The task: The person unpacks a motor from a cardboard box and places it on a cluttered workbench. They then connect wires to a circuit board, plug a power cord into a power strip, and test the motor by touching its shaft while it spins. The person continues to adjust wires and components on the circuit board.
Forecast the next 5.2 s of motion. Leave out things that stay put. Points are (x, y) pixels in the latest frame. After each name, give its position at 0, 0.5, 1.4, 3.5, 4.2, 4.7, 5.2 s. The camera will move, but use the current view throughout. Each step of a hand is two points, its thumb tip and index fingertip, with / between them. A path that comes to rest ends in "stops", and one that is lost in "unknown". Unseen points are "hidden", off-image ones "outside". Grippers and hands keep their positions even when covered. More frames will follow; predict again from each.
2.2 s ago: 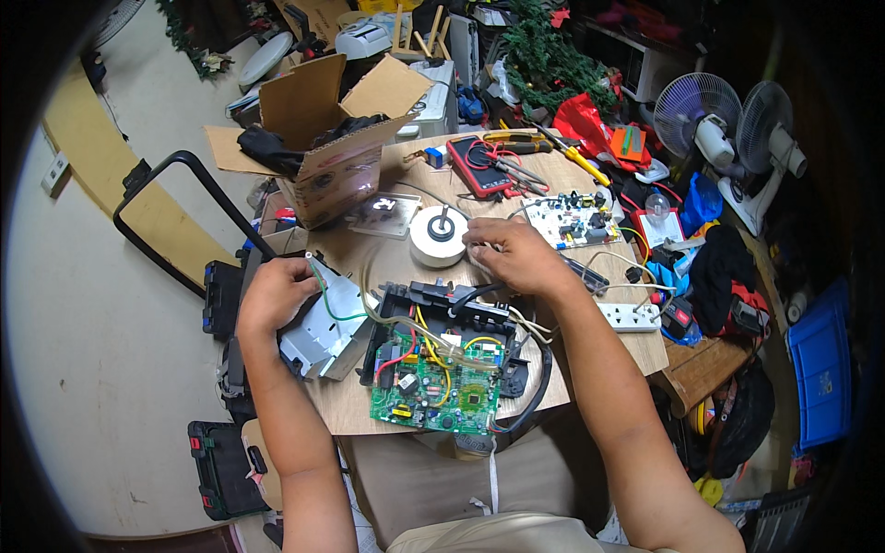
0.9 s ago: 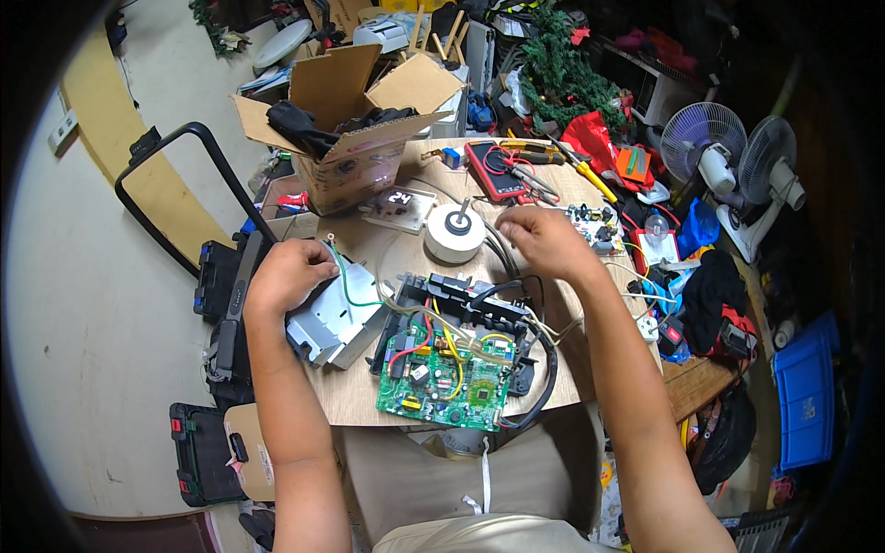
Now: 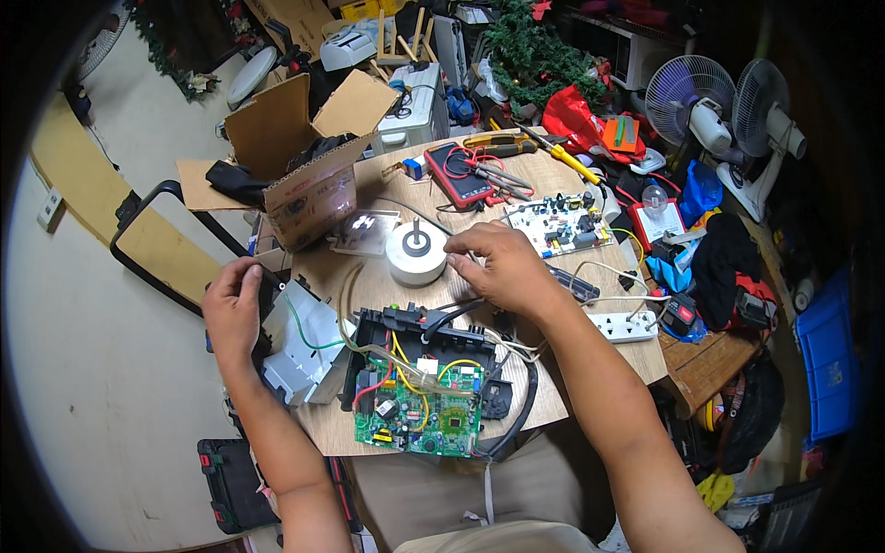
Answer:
left hand: (262, 271)/(259, 269) (299, 285)/(293, 286) (298, 282)/(294, 279) (299, 286)/(296, 284) (301, 282)/(296, 279) (299, 279)/(295, 274) (305, 278)/(300, 273)
right hand: (453, 262)/(453, 251) (456, 251)/(474, 257) (458, 249)/(476, 257) (457, 256)/(473, 264) (457, 245)/(466, 251) (460, 243)/(463, 239) (468, 242)/(468, 234)

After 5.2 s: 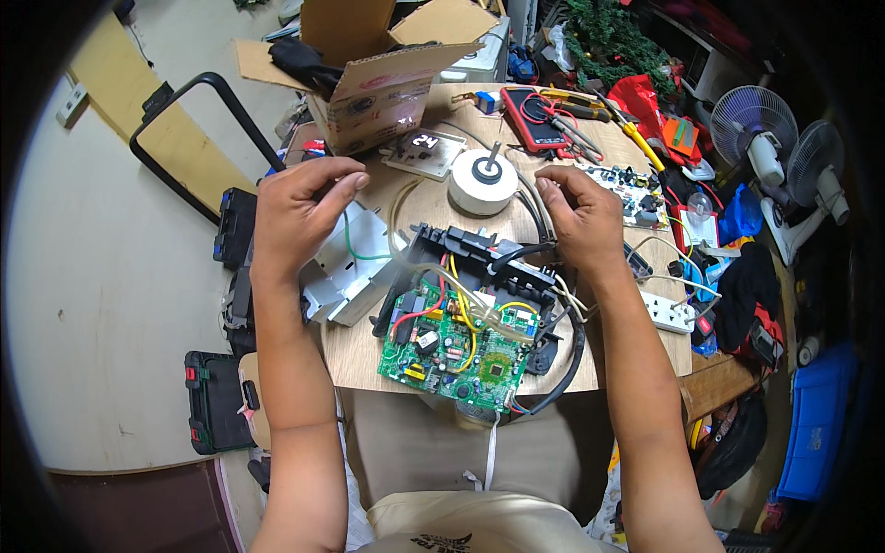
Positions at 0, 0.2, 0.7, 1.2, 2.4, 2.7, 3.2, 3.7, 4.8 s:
left hand: (360, 179)/(354, 173) (362, 183)/(357, 178) (360, 178)/(357, 168) (362, 181)/(358, 176) (355, 184)/(349, 182) (354, 183)/(349, 178) (353, 183)/(348, 179) (358, 186)/(340, 194) (346, 124)/(340, 109)

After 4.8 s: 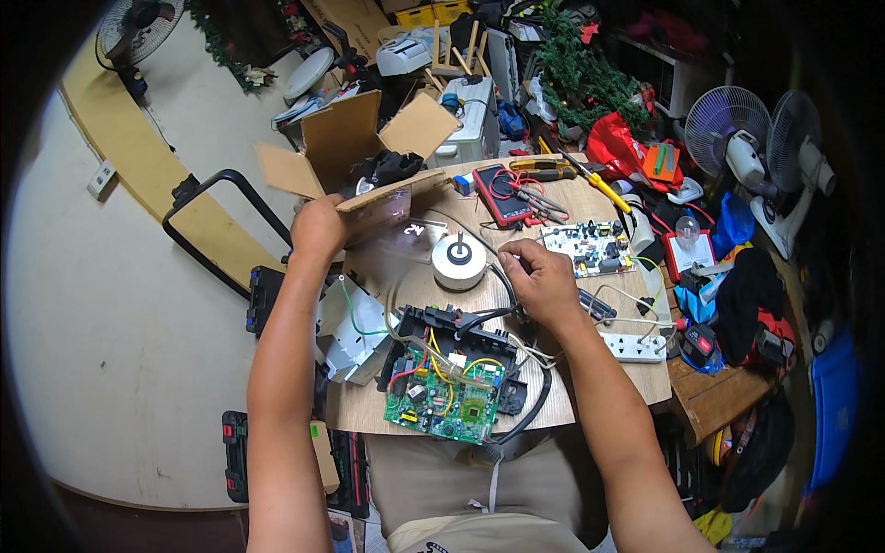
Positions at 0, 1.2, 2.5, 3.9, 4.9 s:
open cardboard box: (368, 173) (209, 234) (285, 443) (304, 434) (313, 434)
round white motor: (459, 261) (459, 261) (465, 258) (492, 252) (476, 285)
left hand: (349, 221)/(342, 208) (217, 273)/(216, 272) (281, 449)/(277, 452) (321, 430)/(316, 428) (348, 422)/(345, 420)
right hand: (504, 255)/(505, 251) (509, 255)/(510, 253) (466, 283)/(487, 240) (494, 280)/(506, 232) (494, 281)/(495, 262)

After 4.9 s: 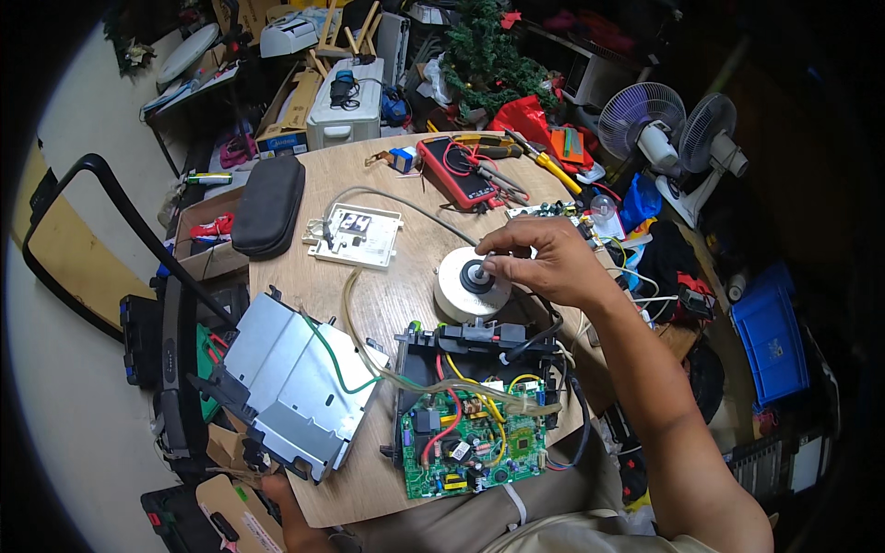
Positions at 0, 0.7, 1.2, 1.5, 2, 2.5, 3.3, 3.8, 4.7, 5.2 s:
open cardboard box: (243, 498) (244, 501) (243, 500) (244, 506) outside stops
wire harness in clear yellowish sleeve: (409, 384) (409, 384) (409, 384) (409, 384) (409, 384) (409, 384) (409, 384) (427, 419) (444, 342) (612, 378)
left hand: (273, 471)/(268, 469) (283, 471)/(272, 467) (278, 473)/(270, 466) (278, 480)/(273, 476) (175, 480)/(177, 472) (422, 248)/(406, 252) (429, 272)/(415, 264) (435, 439)/(456, 413) (406, 368)/(450, 336) (621, 320)/(658, 308)
right hand: (490, 277)/(484, 252) (486, 268)/(484, 253) (484, 265)/(480, 249) (519, 219)/(525, 284) (500, 235)/(494, 252) (505, 247)/(499, 244) (502, 260)/(503, 261) (521, 351)/(513, 333) (531, 315)/(516, 302) (632, 373)/(628, 367)

